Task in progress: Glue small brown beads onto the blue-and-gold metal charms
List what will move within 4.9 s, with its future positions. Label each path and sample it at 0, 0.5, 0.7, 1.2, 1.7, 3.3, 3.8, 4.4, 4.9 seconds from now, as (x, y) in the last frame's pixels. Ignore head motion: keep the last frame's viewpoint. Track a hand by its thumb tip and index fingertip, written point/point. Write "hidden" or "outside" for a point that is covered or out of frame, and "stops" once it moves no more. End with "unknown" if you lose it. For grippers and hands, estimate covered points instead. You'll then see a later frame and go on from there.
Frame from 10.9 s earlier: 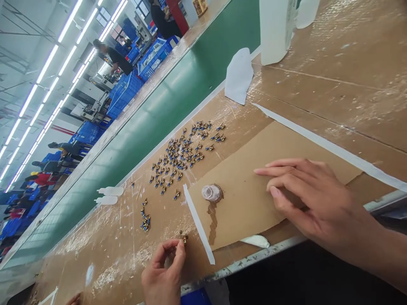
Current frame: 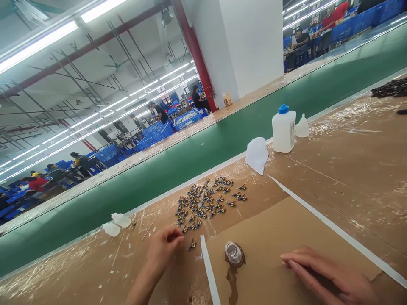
blue-and-gold metal charm: (192, 245) (194, 244) (195, 243) (201, 238) stops
left hand: (183, 235)/(183, 235) (192, 246)/(192, 246) (193, 244)/(195, 248) (183, 233)/(180, 228) (187, 225)/(176, 208) unknown

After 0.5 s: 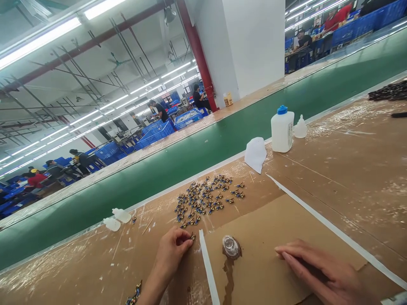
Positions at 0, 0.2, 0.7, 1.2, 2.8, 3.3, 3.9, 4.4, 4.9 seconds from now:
blue-and-gold metal charm: (193, 238) (193, 238) (200, 233) stops
left hand: (191, 240)/(191, 240) (192, 238)/(193, 241) (182, 228)/(179, 223) (186, 221)/(176, 204) unknown
right hand: (288, 262)/(278, 254) (286, 260)/(278, 253) (287, 260)/(277, 253) (281, 233)/(269, 220) (250, 189)/(242, 178) unknown

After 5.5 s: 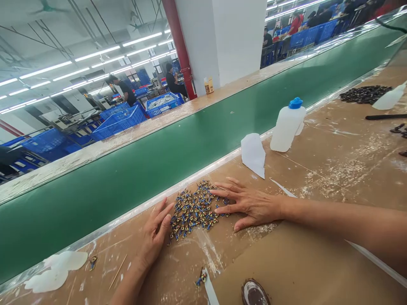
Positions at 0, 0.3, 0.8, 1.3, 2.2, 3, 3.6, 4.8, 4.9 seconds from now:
pile of blue-and-gold metal charms: (194, 209) (193, 210) (183, 214) (184, 218) (193, 214) stops
left hand: (168, 216)/(174, 204) (165, 222)/(178, 215) (159, 219)/(171, 213) (161, 218)/(174, 211) (176, 197)/(179, 199) (174, 193)/(176, 190) (179, 194)/(181, 192) (168, 219)/(171, 219) (170, 213)/(173, 216)
right hand: (239, 232)/(217, 214) (232, 233)/(208, 211) (219, 244)/(192, 222) (204, 208)/(190, 198) (193, 182)/(183, 181) (184, 188)/(179, 187) (183, 191)/(181, 193) (188, 189)/(191, 189) (186, 192)/(187, 195)

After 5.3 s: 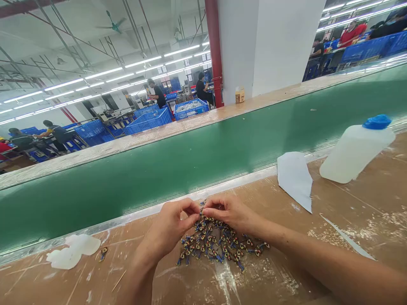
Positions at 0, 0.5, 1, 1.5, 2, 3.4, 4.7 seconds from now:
pile of blue-and-gold metal charms: (218, 240) (218, 240) (218, 240) (218, 240) (218, 240) (218, 240) (227, 228)
left hand: (198, 215)/(202, 218) (199, 213)/(200, 216) (198, 215)/(198, 219) (197, 217)/(198, 220) (200, 216)/(200, 219) (197, 225)/(197, 203) (214, 247)/(206, 213)
right hand: (204, 211)/(203, 216) (205, 210)/(204, 216) (205, 210)/(203, 213) (205, 210)/(203, 213) (205, 209)/(205, 214) (215, 199)/(212, 186) (288, 224)/(268, 202)

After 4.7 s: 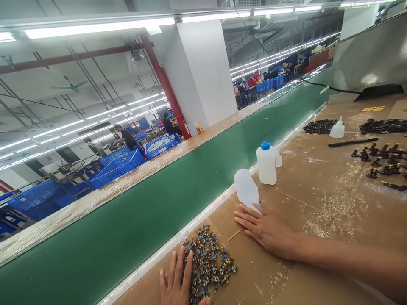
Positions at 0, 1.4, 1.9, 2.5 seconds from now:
pile of blue-and-gold metal charms: (207, 263) (205, 264) (184, 216) (180, 203)
right hand: (244, 236)/(230, 222) (227, 299)/(208, 235) (188, 217)/(184, 207) (194, 197)/(193, 189)

